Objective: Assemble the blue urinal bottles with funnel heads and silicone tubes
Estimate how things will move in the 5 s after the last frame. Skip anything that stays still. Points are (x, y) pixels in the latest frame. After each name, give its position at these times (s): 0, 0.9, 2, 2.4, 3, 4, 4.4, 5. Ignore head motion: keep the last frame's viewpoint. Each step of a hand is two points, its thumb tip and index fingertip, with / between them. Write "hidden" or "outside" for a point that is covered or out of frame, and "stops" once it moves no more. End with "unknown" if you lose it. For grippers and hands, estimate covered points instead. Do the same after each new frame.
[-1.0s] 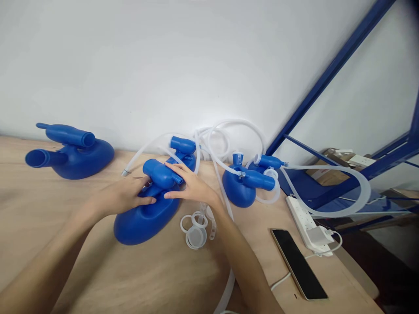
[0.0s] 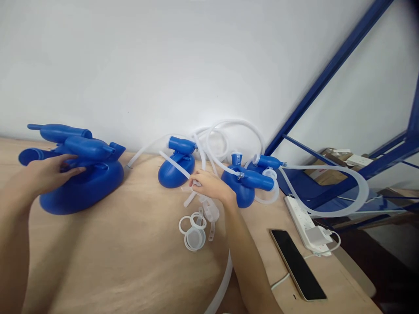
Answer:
blue urinal bottle with funnel head: (84, 181) (92, 168) stops
blue urinal bottle with funnel head: (177, 167) (175, 168) (149, 186) (139, 188) (145, 192) (147, 194) stops
translucent silicone tube: (209, 147) (213, 146) (197, 146) (189, 147) (184, 145) stops
white plastic ring: (170, 142) (170, 142) (144, 151) (130, 150) (127, 157) (129, 157) (129, 156) hidden
blue funnel head: (257, 181) (257, 181) (257, 181) (275, 204) (274, 217) stops
left hand: (88, 162)/(80, 158) (178, 169)/(174, 158) (150, 179)/(154, 166) (142, 181)/(141, 166) (145, 159)/(137, 146) (148, 161)/(138, 152) (148, 161)/(139, 151) (154, 154)/(138, 152)
right hand: (195, 184)/(191, 187) (188, 170)/(184, 162) (217, 159)/(213, 149) (207, 168)/(205, 148) (166, 160)/(166, 152) (171, 159)/(165, 154) (171, 161)/(162, 152) (161, 162)/(164, 158)

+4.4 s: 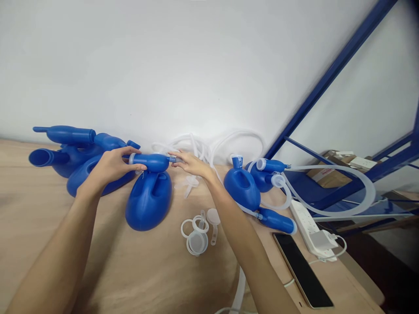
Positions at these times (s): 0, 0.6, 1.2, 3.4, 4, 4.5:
translucent cap with ring: hidden hidden hidden (132, 183) (139, 185) (146, 187)
left hand: (150, 164)/(141, 154) (157, 157)/(140, 155) (154, 154)/(139, 155) (138, 172)/(135, 162) (146, 179)/(145, 168) (150, 200)/(148, 196)
right hand: (173, 164)/(164, 155) (163, 165)/(166, 161) (163, 166)/(169, 165) (148, 174)/(155, 154) stops

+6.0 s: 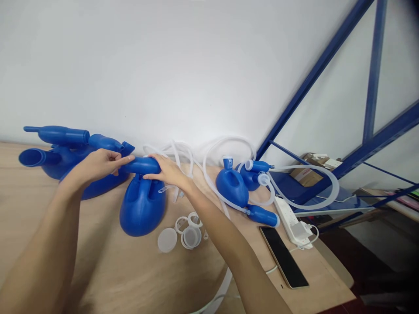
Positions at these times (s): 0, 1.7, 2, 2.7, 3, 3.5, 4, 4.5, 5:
blue urinal bottle with funnel head: (143, 203) (136, 191) (136, 188) stops
translucent silicone tube: (178, 157) (182, 153) (183, 154) (181, 153) (180, 153) (184, 153) (182, 154) (182, 154) (188, 153)
white plastic ring: (123, 163) (197, 219) stops
left hand: (136, 157)/(116, 170) (140, 181)/(136, 149) (138, 176)/(134, 148) stops
right hand: (143, 177)/(145, 157) (166, 163)/(162, 160) (166, 157)/(161, 160) unknown

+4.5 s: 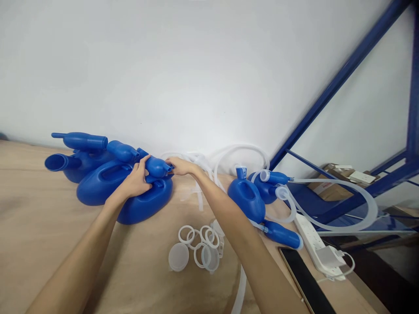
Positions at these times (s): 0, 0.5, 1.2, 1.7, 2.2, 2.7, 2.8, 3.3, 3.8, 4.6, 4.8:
translucent silicone tube: (195, 162) (201, 162) (200, 161) (209, 156) (225, 157) (232, 145) (233, 147) (226, 177) (201, 206) stops
right hand: (167, 173)/(165, 172) (180, 170)/(168, 160) (182, 164)/(167, 162) (186, 166)/(185, 158) (224, 155)/(223, 137) (233, 147)/(232, 134) (229, 148)/(234, 140) (228, 181)/(225, 160) (175, 164)/(175, 165) (166, 161)/(172, 168) (167, 160)/(171, 168)

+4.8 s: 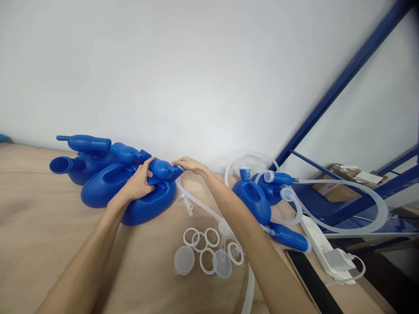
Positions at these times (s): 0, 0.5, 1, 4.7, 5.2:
blue urinal bottle with funnel head: (150, 198) (149, 198) (149, 195) (137, 183) (137, 183)
translucent silicone tube: (204, 207) (204, 207) (204, 207) hidden outside
white plastic ring: hidden (195, 159) (189, 239) (191, 247) (191, 247)
left hand: (153, 185)/(154, 157) (150, 187)/(153, 157) (152, 181)/(147, 154) (209, 220)/(215, 193) (224, 234)/(231, 206)
right hand: (170, 162)/(174, 169) (183, 153)/(193, 159) (190, 256)/(198, 250) unknown

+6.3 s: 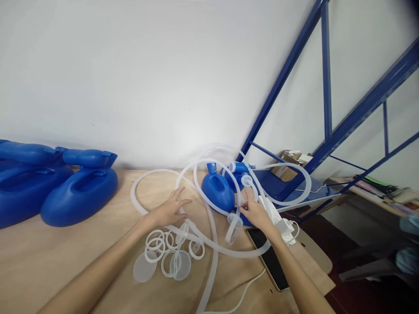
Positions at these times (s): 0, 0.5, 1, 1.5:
translucent silicone tube: (236, 253) (234, 249) (240, 234) (222, 228)
left hand: (186, 215)/(191, 200) (195, 202)/(198, 188) (228, 169)/(224, 161) (171, 216)/(170, 207)
right hand: (237, 206)/(243, 190) (258, 182)/(264, 171) (266, 177)/(268, 175) (230, 213)/(228, 203)

